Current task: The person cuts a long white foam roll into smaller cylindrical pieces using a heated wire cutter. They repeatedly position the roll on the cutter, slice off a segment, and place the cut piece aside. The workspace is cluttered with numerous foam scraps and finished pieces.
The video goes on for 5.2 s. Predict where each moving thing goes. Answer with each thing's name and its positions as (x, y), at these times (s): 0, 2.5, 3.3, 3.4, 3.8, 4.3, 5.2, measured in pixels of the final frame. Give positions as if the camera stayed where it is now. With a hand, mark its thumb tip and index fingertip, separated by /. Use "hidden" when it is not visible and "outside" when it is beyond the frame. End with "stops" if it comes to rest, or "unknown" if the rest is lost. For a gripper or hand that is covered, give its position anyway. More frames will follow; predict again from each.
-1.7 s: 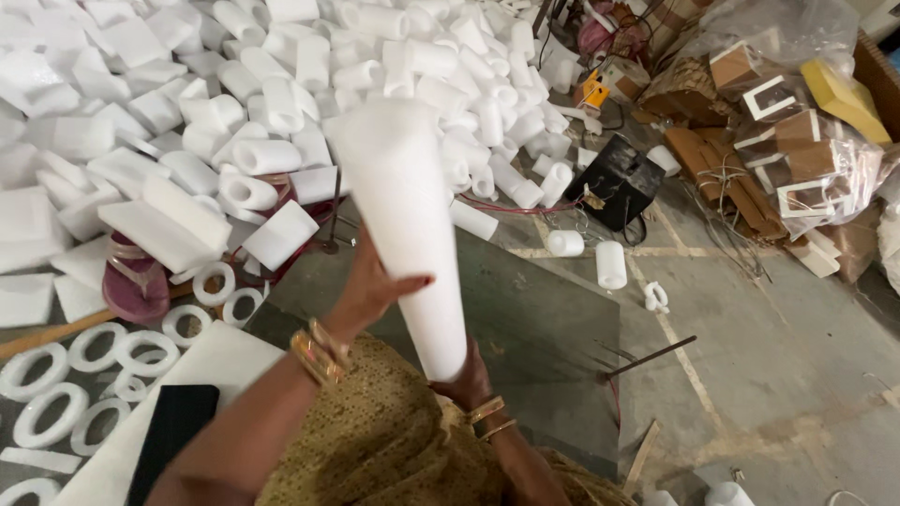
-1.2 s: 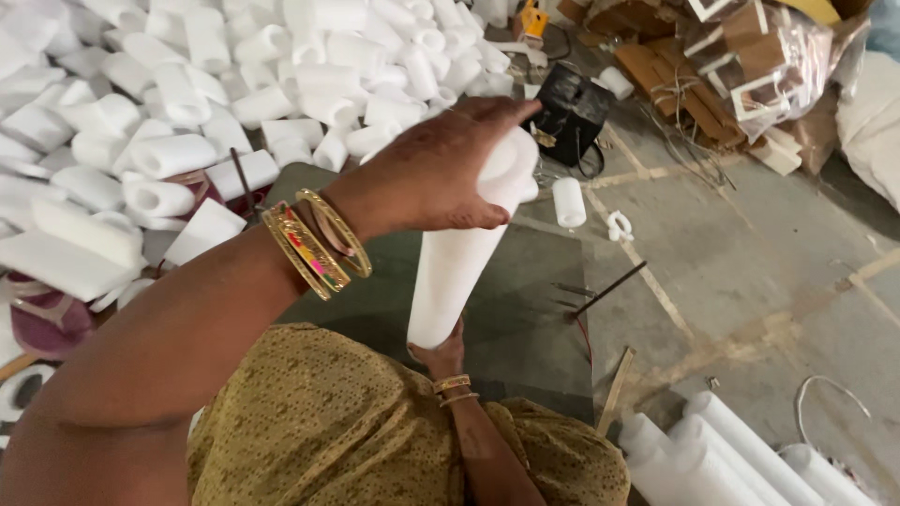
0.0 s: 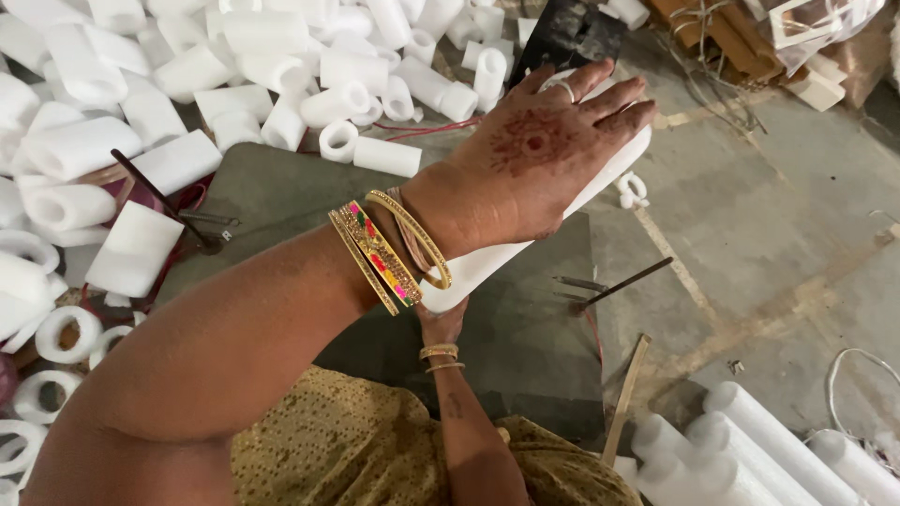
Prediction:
long white foam roll: (532, 225) (493, 165) (460, 156) (457, 155) (438, 152) (430, 147) (88, 195)
left hand: (566, 177)/(645, 103) (534, 113)/(594, 26) (485, 102)/(497, 42) (481, 102)/(493, 41) (469, 107)/(473, 37) (454, 97)/outside outside
right hand: (412, 294)/(462, 278) (419, 275)/(455, 261) (407, 276)/(444, 261) (407, 276)/(442, 260) (395, 285)/(425, 260) (385, 301)/(404, 273) (417, 297)/(473, 256)

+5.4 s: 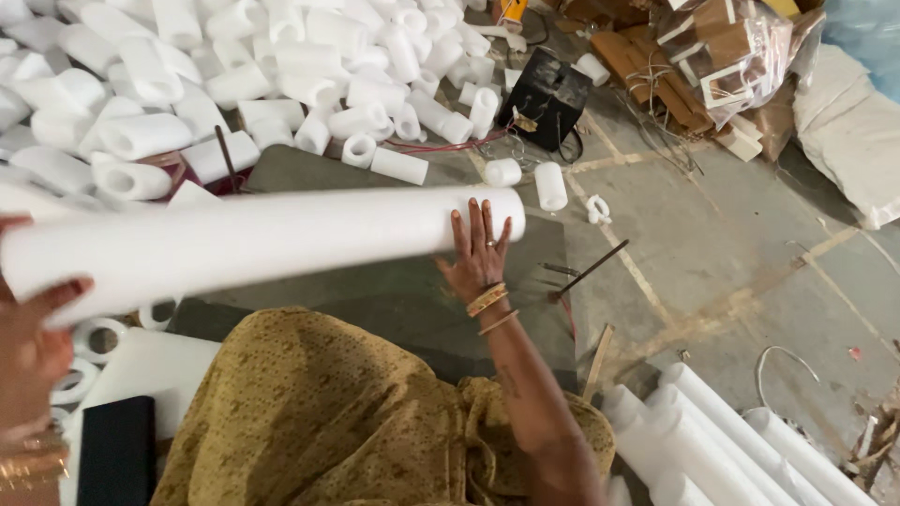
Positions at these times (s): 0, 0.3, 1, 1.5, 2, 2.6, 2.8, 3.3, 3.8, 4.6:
long white foam roll: (260, 242) (219, 294) (182, 275) (210, 273) (327, 276) (490, 267) (505, 263) (498, 239) (471, 220) (447, 208)
short white foam cylinder: hidden (469, 243) (427, 322) hidden hidden hidden hidden hidden hidden hidden
left hand: (114, 281)/(62, 228) (55, 354)/(11, 318) (32, 367)/(44, 341) (61, 354)/(47, 328) (276, 283)/(259, 216) (487, 275)/(533, 221) (511, 259)/(558, 213) (503, 230)/(549, 184) (474, 208)/(512, 156) (454, 187)/(493, 136)
right hand: (439, 262)/(458, 211) (438, 267)/(465, 216) (442, 315)/(446, 289) (416, 171)/(441, 110) (390, 334)/(413, 277) (422, 307)/(469, 282) (426, 298)/(472, 281) (426, 288)/(466, 275) (406, 274)/(443, 258) (386, 268)/(428, 251)

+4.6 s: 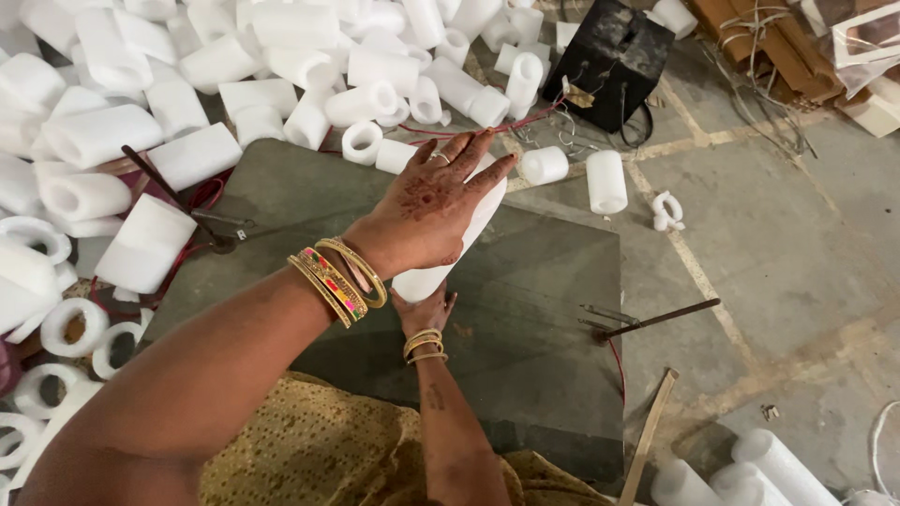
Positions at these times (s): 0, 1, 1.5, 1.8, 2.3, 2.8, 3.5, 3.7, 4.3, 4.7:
long white foam roll: (457, 232) (514, 237) (536, 242) (540, 242) (525, 238) (520, 233) (332, 167) (262, 246) (199, 372) (244, 311)
short white foam cylinder: hidden hidden hidden hidden hidden hidden hidden hidden (452, 311) (443, 345)
left hand: (453, 227)/(512, 153) (520, 231)/(579, 159) (547, 247)/(611, 165) (551, 237)/(613, 165) (537, 224)/(604, 157) (521, 227)/(584, 153) (276, 186)/(203, 93) (141, 290)/(69, 213) (69, 430)/(59, 376) (138, 373)/(140, 335)
right hand: (389, 292)/(441, 270) (435, 290)/(482, 272) (453, 292)/(500, 279) (461, 295)/(504, 289) (457, 303)/(493, 291) (448, 306)/(478, 288) (436, 341)/(457, 314) (466, 313)/(512, 285) (427, 354)/(483, 282) (454, 359)/(491, 305)

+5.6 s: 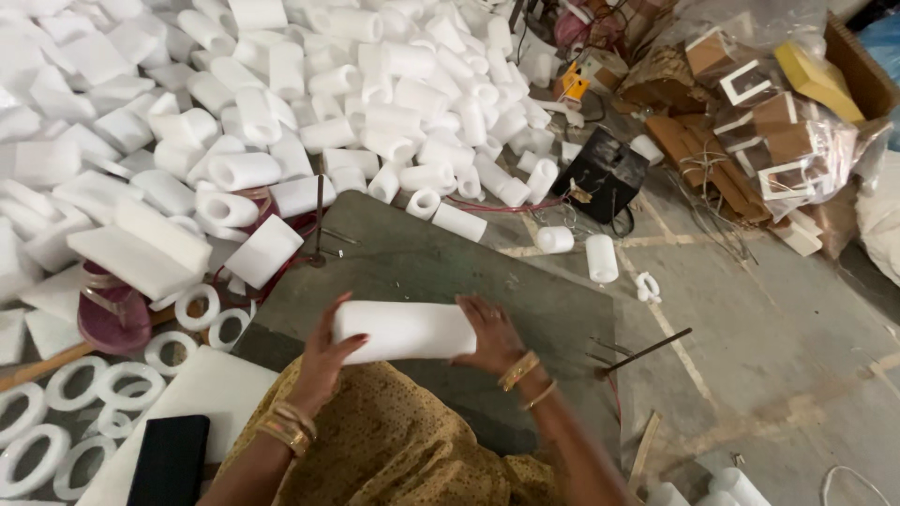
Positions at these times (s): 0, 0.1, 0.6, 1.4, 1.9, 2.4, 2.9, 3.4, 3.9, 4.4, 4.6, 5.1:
long white foam roll: (405, 330) (425, 338) (519, 347) (526, 326) (512, 307) (496, 295) (493, 295) (507, 295) (533, 297) (550, 303) stops
left hand: (367, 338)/(351, 295) (413, 343)/(406, 288) (521, 375)/(542, 328) (530, 333)/(560, 297) (515, 320)/(539, 279) (498, 307)/(521, 264) (496, 310)/(520, 262) (512, 308)/(535, 264) (538, 313)/(557, 270) (558, 316)/(577, 276) stops
right hand: (452, 362)/(462, 296) (449, 386)/(470, 322) (458, 380)/(492, 348) (468, 348)/(486, 333) (460, 333)/(472, 316) (444, 329)/(464, 314) (445, 329)/(463, 315) (457, 331)/(476, 315) (479, 330)/(502, 314) (495, 330)/(525, 321) (495, 339)/(521, 331) (492, 347)/(515, 332)

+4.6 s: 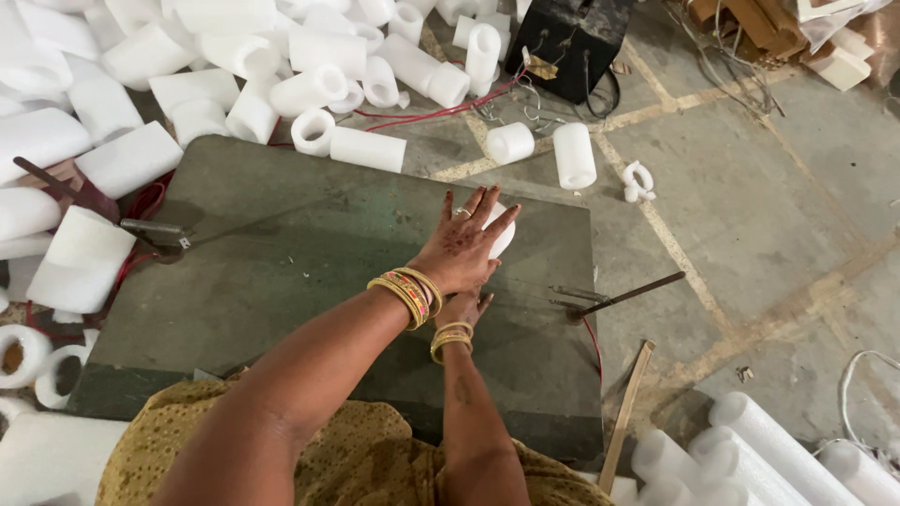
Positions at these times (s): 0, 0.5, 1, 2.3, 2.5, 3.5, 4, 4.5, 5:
long white foam roll: (495, 236) (488, 233) (471, 227) (294, 335) (268, 321) (251, 335) (312, 371) (371, 354) (416, 341)
left hand: (495, 266)/(514, 207) (487, 260)/(508, 202) (473, 253)/(494, 194) (272, 345)/(238, 283) (207, 328)/(235, 288) (195, 343)/(220, 309) (308, 401)/(253, 311) (377, 390)/(306, 301) (368, 350)/(392, 338)
right hand: (440, 285)/(473, 268) (436, 297)/(463, 273) (427, 303)/(447, 275) (401, 349)/(411, 276) (398, 355)/(445, 267) (327, 312)/(328, 244) (383, 398)/(413, 322) (378, 391)/(410, 326) (395, 365)/(439, 320)

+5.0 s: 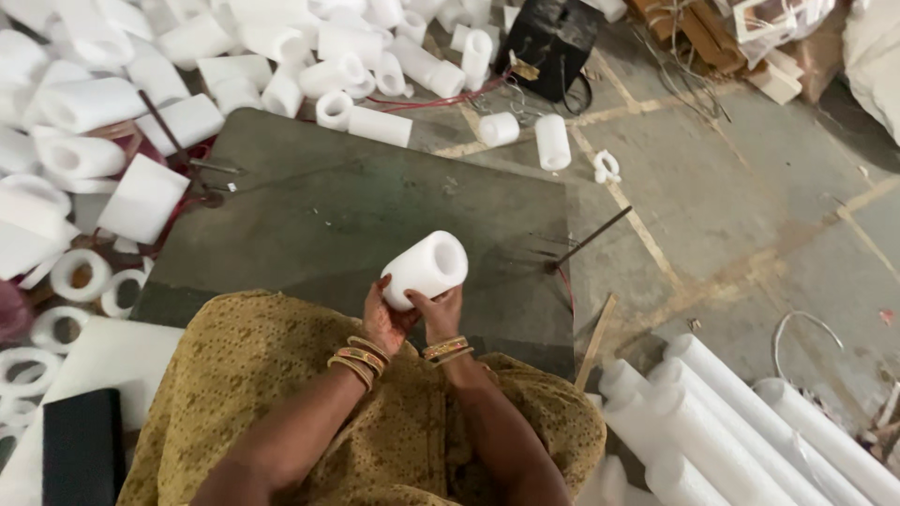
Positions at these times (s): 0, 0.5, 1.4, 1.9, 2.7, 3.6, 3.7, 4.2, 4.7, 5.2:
long white foam roll: (425, 270) (425, 261) (426, 239) (424, 233) (423, 233) (416, 225) (415, 225) (410, 220) (406, 216) (402, 211)
left hand: (388, 269)/(404, 268) (404, 309)/(436, 271) (408, 288)/(433, 249) (416, 279)/(433, 240) (426, 211)/(432, 207) (420, 207)/(426, 199) (419, 206)/(424, 198) (413, 200)/(419, 192) (409, 196)/(414, 188) (403, 192)/(409, 183)
right hand: (407, 289)/(442, 258) (407, 268)/(449, 248) (412, 255)/(435, 242) (408, 250)/(434, 240) (401, 255)/(436, 239) (394, 248)/(432, 231) (394, 247)/(432, 231) (392, 244)/(431, 230) (393, 241)/(425, 228) (390, 240)/(423, 224)

